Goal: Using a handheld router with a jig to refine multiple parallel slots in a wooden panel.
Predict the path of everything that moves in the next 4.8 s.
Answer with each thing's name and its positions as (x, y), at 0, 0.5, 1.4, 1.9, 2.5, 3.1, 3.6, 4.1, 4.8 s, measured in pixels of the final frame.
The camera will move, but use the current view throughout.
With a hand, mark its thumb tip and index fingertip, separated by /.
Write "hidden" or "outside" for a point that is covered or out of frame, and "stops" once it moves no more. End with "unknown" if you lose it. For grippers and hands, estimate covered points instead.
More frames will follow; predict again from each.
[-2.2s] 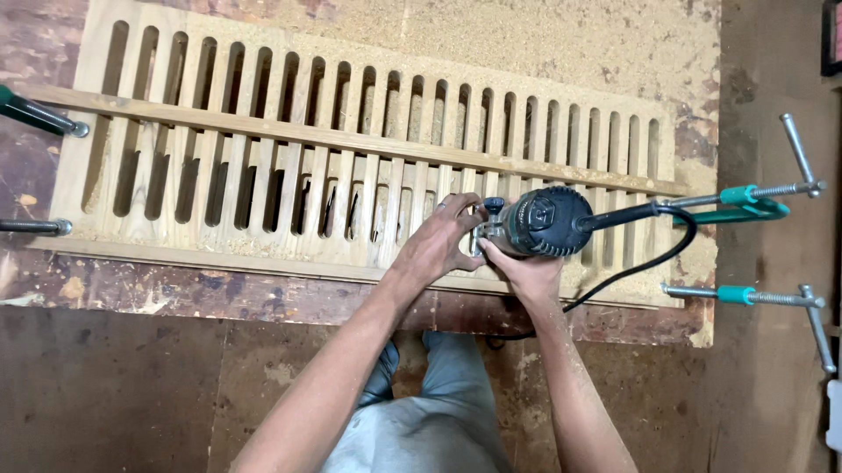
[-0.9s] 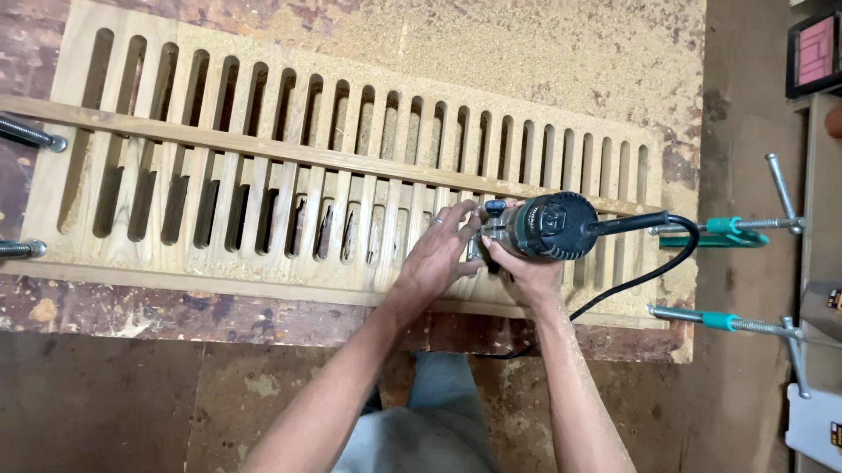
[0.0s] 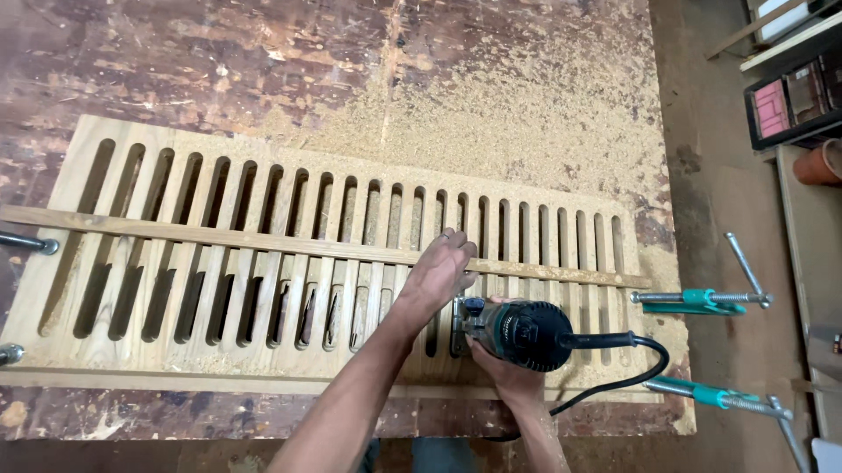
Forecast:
teal and black corded trim router: (518, 332) (517, 312) (519, 298) (516, 289) (516, 292) (517, 336) (519, 315) (522, 327) (520, 323)
left hand: (475, 276)/(474, 256) (440, 308)/(444, 280) (461, 333)/(465, 296) (463, 332)/(464, 293) (467, 337)/(466, 297) (463, 362)/(463, 331) (492, 429)/(505, 381) (428, 397)/(409, 368) (500, 429)/(508, 392)
right hand: (467, 341)/(493, 305) (469, 320)/(489, 302) (454, 304)/(495, 281) (466, 310)/(508, 279) (463, 315)/(502, 280) (467, 354)/(494, 317) (475, 335)/(496, 293) (475, 345)/(498, 309) (473, 342)/(499, 304)

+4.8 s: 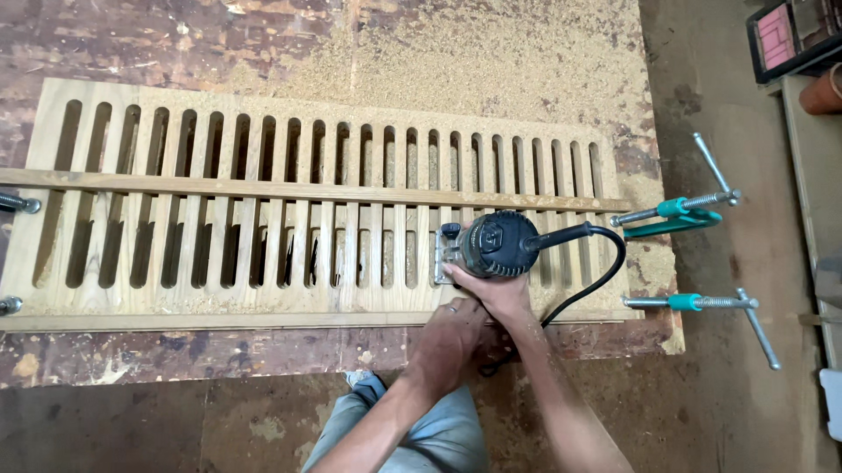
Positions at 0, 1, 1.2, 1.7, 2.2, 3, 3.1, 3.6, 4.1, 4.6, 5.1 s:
teal and black corded trim router: (491, 247) (492, 257) (491, 250) (493, 274) (493, 280) (491, 262) (491, 253) (485, 215) (483, 215) (480, 263) (481, 259)
left hand: (483, 355)/(489, 321) (431, 344)/(446, 318) (472, 344)/(474, 314) (406, 330)/(391, 304) (408, 319)/(392, 305) (412, 334)/(398, 300) (412, 334)/(399, 299) (424, 295)/(411, 269) (446, 255)/(443, 237) (443, 296)/(434, 284) (450, 303)/(442, 270)
right hand: (446, 269)/(470, 231) (443, 281)/(464, 248) (447, 270)/(466, 231) (443, 294)/(460, 260) (440, 292)/(465, 274) (445, 280)/(463, 254) (447, 274)/(462, 263) (441, 236)/(470, 204) (444, 244)/(469, 210) (434, 285)/(453, 249) (433, 283)/(458, 243)

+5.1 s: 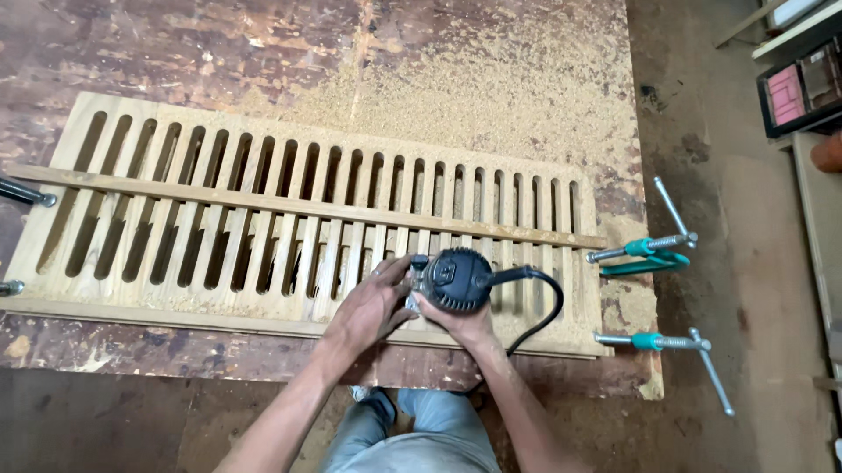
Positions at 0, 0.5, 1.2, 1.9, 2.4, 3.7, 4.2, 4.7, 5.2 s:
teal and black corded trim router: (453, 281) (460, 238) (458, 217) (452, 206) (471, 217) (485, 269) (487, 269) (488, 278) (483, 294)
left hand: (416, 321)/(413, 289) (413, 305)/(413, 276) (414, 292)/(411, 268) (431, 289)/(425, 277) (447, 299)/(435, 276) (439, 314)/(433, 273) (442, 307)/(434, 270) (404, 310)/(432, 309) (422, 253)/(428, 241)
right hand: (406, 301)/(435, 265) (402, 262)/(447, 234) (414, 240)/(444, 221) (421, 227)/(437, 212) (443, 240)/(458, 220) (439, 306)/(470, 269) (435, 295)/(463, 262) (439, 296)/(465, 269) (437, 296)/(466, 270)

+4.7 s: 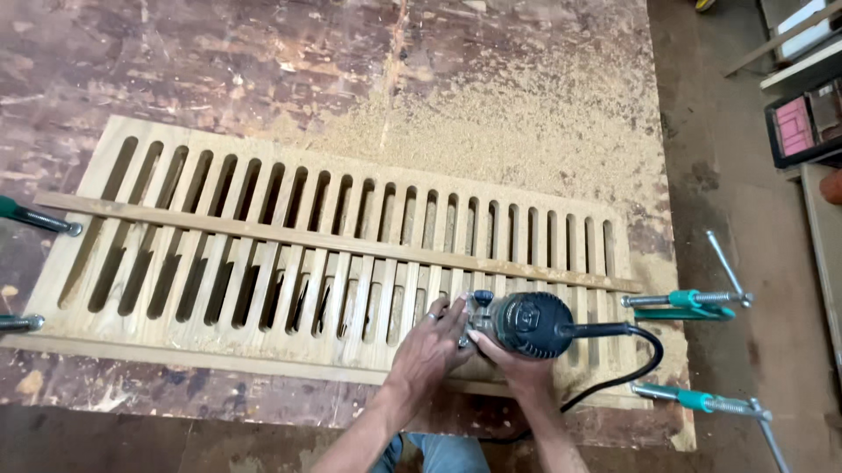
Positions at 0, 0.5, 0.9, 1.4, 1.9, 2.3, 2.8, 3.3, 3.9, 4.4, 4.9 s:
teal and black corded trim router: (524, 323) (516, 338) (519, 335) (518, 349) (522, 342) (522, 310) (517, 299) (525, 293) (523, 333) (521, 314) (524, 314)
left hand: (434, 352)/(463, 352) (457, 296)/(463, 283) (453, 243)/(494, 264) (469, 273)/(480, 249) (464, 236)/(458, 197) (440, 331)/(459, 291) (460, 328)/(467, 295) (468, 327)/(474, 296) (473, 362)/(473, 326) (513, 404)/(505, 400) (430, 394)/(423, 356)
right hand: (474, 341)/(499, 312) (468, 338)/(497, 311) (469, 331)/(486, 319) (536, 354)/(479, 350) (546, 346)/(502, 337) (468, 320)/(497, 300) (465, 307)/(506, 291) (467, 308)/(506, 284) (470, 343)/(515, 309) (477, 338)/(529, 312) (480, 334)/(512, 306)

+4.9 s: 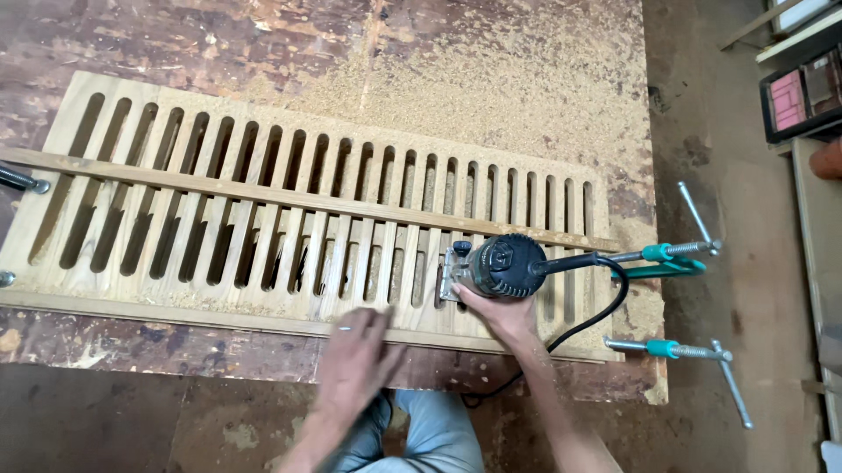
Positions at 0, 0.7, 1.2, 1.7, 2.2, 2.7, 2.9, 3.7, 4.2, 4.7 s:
teal and black corded trim router: (499, 268) (494, 309) (499, 273) (497, 312) (494, 316) (499, 281) (497, 257) (502, 250) (498, 284) (500, 259)
left hand: (405, 347)/(398, 310) (436, 358)/(430, 331) (471, 368)/(474, 341) (370, 342)/(339, 313) (365, 342)/(342, 311) (361, 347)/(345, 311) (358, 348)/(345, 311) (373, 346)/(358, 323) (451, 324)/(444, 268) (451, 307)/(450, 257)
right hand: (454, 287)/(488, 262) (456, 331)/(465, 310) (454, 295)/(490, 272) (457, 329)/(460, 307) (445, 330)/(458, 326) (452, 294)/(465, 295) (451, 273)/(465, 262) (452, 276)/(495, 245) (439, 301)/(481, 263) (447, 280)/(476, 252)

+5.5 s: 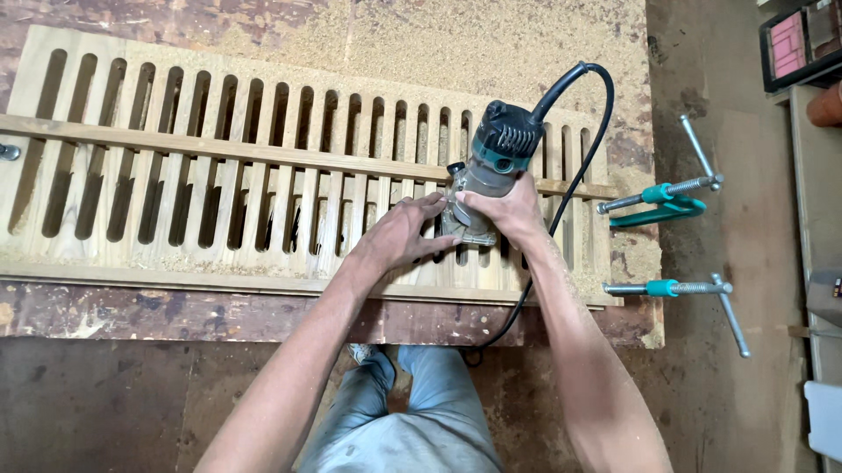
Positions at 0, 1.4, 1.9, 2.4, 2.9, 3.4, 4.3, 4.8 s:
teal and black corded trim router: (493, 166) (510, 171) (520, 207) (520, 230) (523, 231) (524, 224) (528, 204) (531, 200)
left hand: (461, 243)/(445, 204) (491, 247)/(468, 220) (478, 274)/(468, 227) (471, 277)/(469, 227) (471, 275)/(465, 223) (474, 264)/(467, 214) (477, 241)/(468, 208) (483, 240)/(473, 211)
right hand: (444, 191)/(486, 167) (478, 202)/(495, 176) (467, 241)/(499, 206) (468, 258)/(499, 222) (462, 240)/(486, 219) (463, 233)/(492, 210) (458, 218)/(495, 192) (478, 209)/(513, 177)

